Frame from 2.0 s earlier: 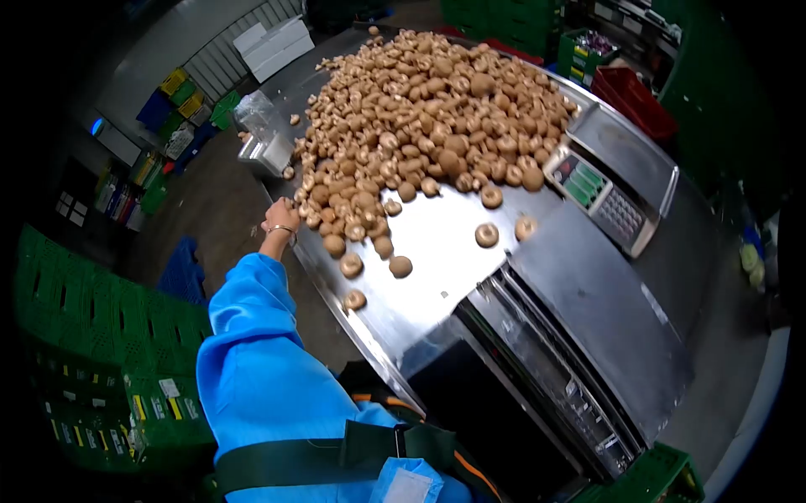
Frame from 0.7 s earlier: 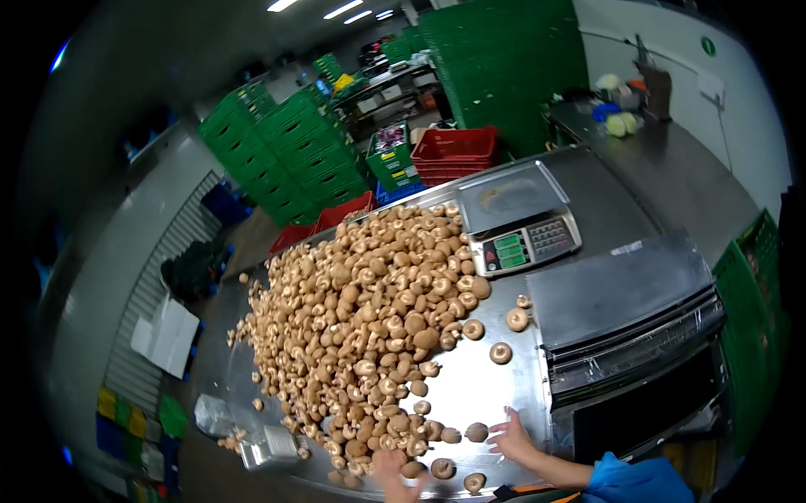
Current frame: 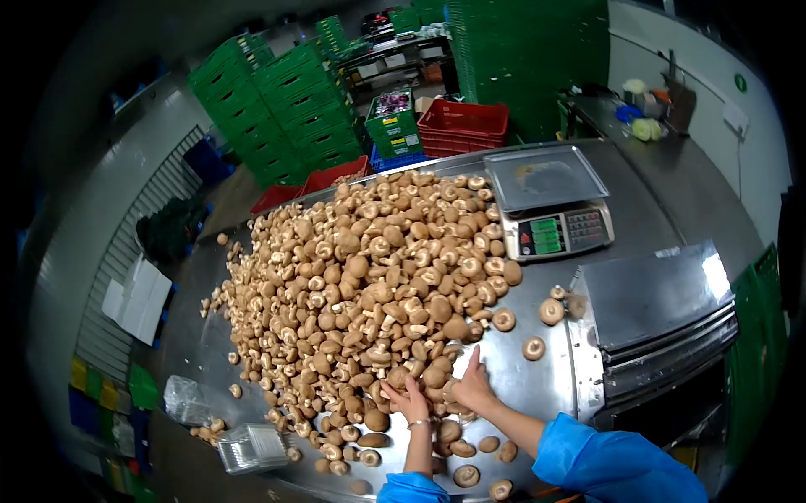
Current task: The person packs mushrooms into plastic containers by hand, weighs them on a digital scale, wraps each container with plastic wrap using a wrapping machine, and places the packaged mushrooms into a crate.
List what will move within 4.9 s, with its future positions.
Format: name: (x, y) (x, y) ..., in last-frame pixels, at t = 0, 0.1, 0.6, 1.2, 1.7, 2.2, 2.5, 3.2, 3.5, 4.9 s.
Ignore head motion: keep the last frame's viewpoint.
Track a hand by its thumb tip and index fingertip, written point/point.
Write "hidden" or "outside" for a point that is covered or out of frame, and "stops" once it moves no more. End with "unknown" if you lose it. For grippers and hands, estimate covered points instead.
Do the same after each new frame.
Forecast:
clear plastic mushroom tray: (438, 385) (431, 378) (438, 405) (533, 314) (578, 177) (562, 179) (570, 176) (561, 181) (560, 182) (691, 292)
left hand: (410, 378)/(383, 379) (403, 372)/(378, 369) (450, 439)/(433, 410) (535, 363)/(489, 310) (604, 196)/(595, 166) (581, 189)/(573, 169) (582, 190)/(565, 152) (510, 191)/(501, 181) (536, 185)/(527, 182) (667, 315)/(650, 292)
right hand: (460, 384)/(483, 348) (452, 380)/(480, 355) (469, 405)/(470, 385) (571, 321)/(562, 295) (598, 197)/(591, 186) (588, 185)/(579, 185) (601, 193)/(598, 187) (617, 179)/(613, 178) (591, 180)/(588, 182) (711, 300)/(705, 283)

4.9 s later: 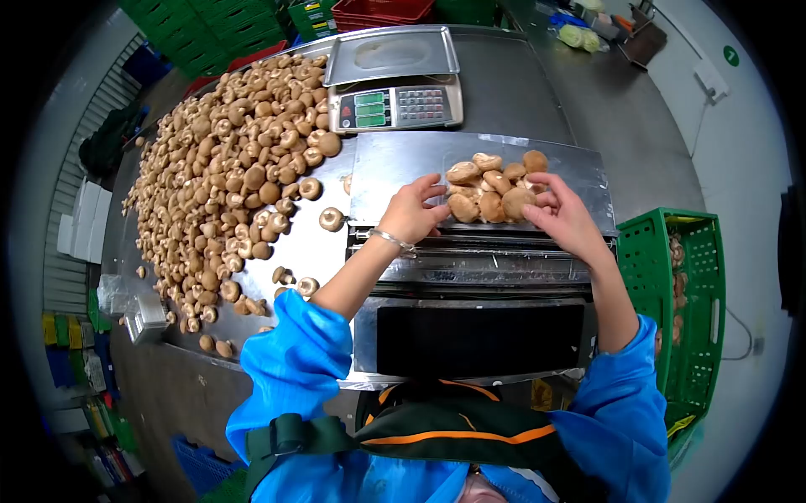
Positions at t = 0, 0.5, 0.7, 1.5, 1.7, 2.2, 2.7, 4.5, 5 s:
clear plastic mushroom tray: (496, 190) (494, 190) (494, 190) (497, 173) (495, 182) (484, 343) (437, 393) hidden hidden
sheet of plastic wrap: (485, 264) (485, 268) (489, 268) (498, 186) (493, 192) (482, 332) (437, 393) hidden hidden
left hand: (448, 210)/(435, 177) (389, 270)/(372, 261) (421, 257)/(398, 259) (457, 137)/(464, 146) (447, 148)/(459, 161) (413, 336)/(430, 326) (335, 368)/(346, 382) unknown
right hand: (528, 211)/(528, 186) (584, 267)/(597, 265) (560, 259)/(572, 265) (521, 140)/(514, 154) (546, 161)/(527, 172) (540, 338)/(528, 323) (540, 385)/(534, 385) unknown

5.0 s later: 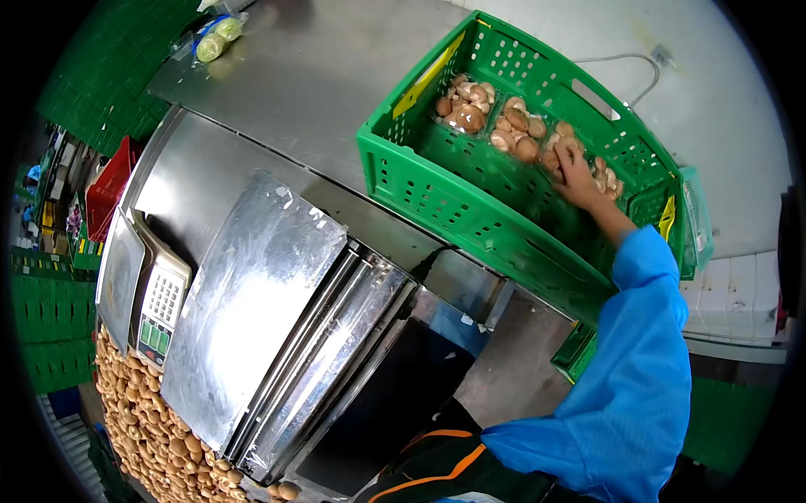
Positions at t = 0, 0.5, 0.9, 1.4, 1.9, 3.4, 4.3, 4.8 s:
clear plastic mushroom tray: hidden hidden hidden outside outside outside (206, 489) outside
wrapped pack of mushrooms: (607, 180) (589, 186) (581, 174) hidden hidden hidden hidden hidden

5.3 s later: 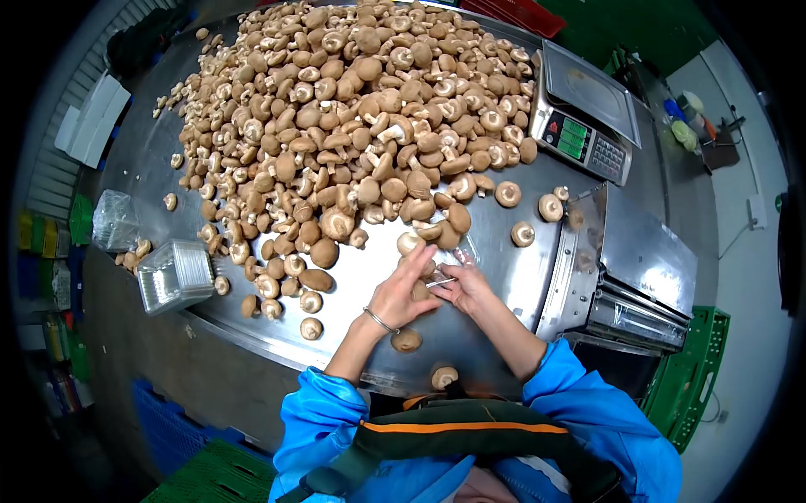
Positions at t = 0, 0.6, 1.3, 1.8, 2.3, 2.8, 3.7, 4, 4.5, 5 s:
clear plastic mushroom tray: (438, 255) (454, 265) (455, 276) (629, 176) (610, 101) stops
brown mushroom: hidden (448, 224) (431, 212) (429, 223) (431, 218) (623, 91) hidden hidden hidden hidden
large brown mushroom: (528, 150) (528, 150) (528, 150) (528, 150) (528, 150) (528, 150) (528, 150) (533, 158) (540, 169) (604, 92)
left hand: (439, 303)/(433, 248) (423, 262)/(394, 224) (420, 225)/(420, 202) (431, 243)/(425, 223) (443, 233)/(431, 207) (637, 100)/(623, 86) (543, 136)/(543, 117) (533, 169)/(532, 142) (545, 178)/(535, 147) (613, 106)/(591, 77)
right hand: (443, 268)/(449, 251) (473, 291)/(468, 265) (479, 303)/(476, 290) (652, 214)/(637, 210) (627, 117)/(619, 120) (648, 170)/(645, 164) (644, 179)/(640, 173) (644, 179)/(639, 174) (632, 119)/(639, 104) (623, 105)/(624, 96)

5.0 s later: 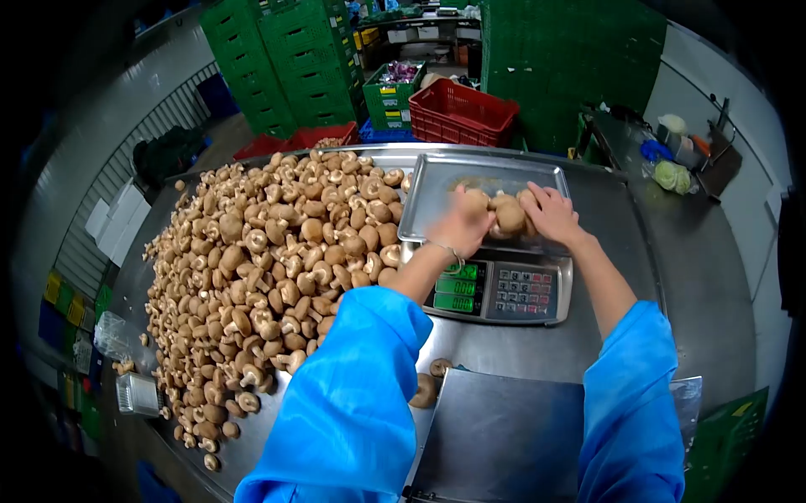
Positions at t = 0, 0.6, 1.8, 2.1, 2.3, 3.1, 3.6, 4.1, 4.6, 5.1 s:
clear plastic mushroom tray: (499, 214) (502, 215) (570, 311) (574, 452) (568, 469) (593, 466) (593, 466) (593, 466) (580, 500) outside
sheet of plastic wrap: hidden hidden hidden outside outside outside outside (606, 453) outside outside
large brown mushroom: (472, 204) (472, 203) (545, 289) (548, 445) (540, 450) (564, 451) (564, 451) (564, 451) outside outside
left hand: (493, 219)/(457, 187) (351, 153)/(360, 166) (550, 297)/(525, 280) (549, 482)/(534, 436) (535, 488)/(529, 440) outside outside (587, 383)/(599, 382) outside/(558, 489) outside
right hand: (523, 204)/(533, 184) (615, 221)/(615, 217) (627, 342)/(621, 321) (620, 476)/(623, 449) (615, 499)/(666, 446) outside/(672, 485) outside (700, 382)/(688, 382) (655, 468)/(616, 474) outside

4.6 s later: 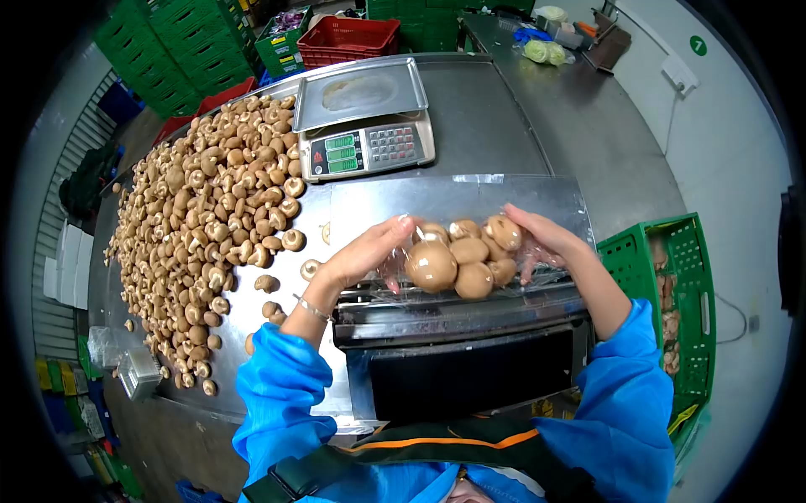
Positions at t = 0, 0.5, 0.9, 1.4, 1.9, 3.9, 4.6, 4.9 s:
clear plastic mushroom tray: (462, 257) (461, 375) (435, 430) (418, 450) (704, 383) (658, 397) hidden hidden
sheet of plastic wrap: (462, 257) (456, 377) (434, 430) (424, 451) (707, 382) (660, 393) hidden hidden
large brown mushroom: (431, 265) (432, 379) (400, 430) (371, 457) (691, 398) (654, 405) hidden hidden
left hand: (410, 221)/(425, 236) (381, 367)/(392, 375) (330, 407)/(343, 417) (405, 408)/(434, 408) (514, 338)/(522, 313) (352, 241)/(348, 210) (174, 372)/(171, 372) (131, 375)/(123, 374)
right hand: (511, 211)/(489, 234) (523, 362)/(511, 356) (539, 407)/(534, 422) (471, 452)/(458, 428) (723, 392)/(720, 383) (675, 376)/(677, 380) (586, 335)/(576, 326) (271, 422)/(265, 415)

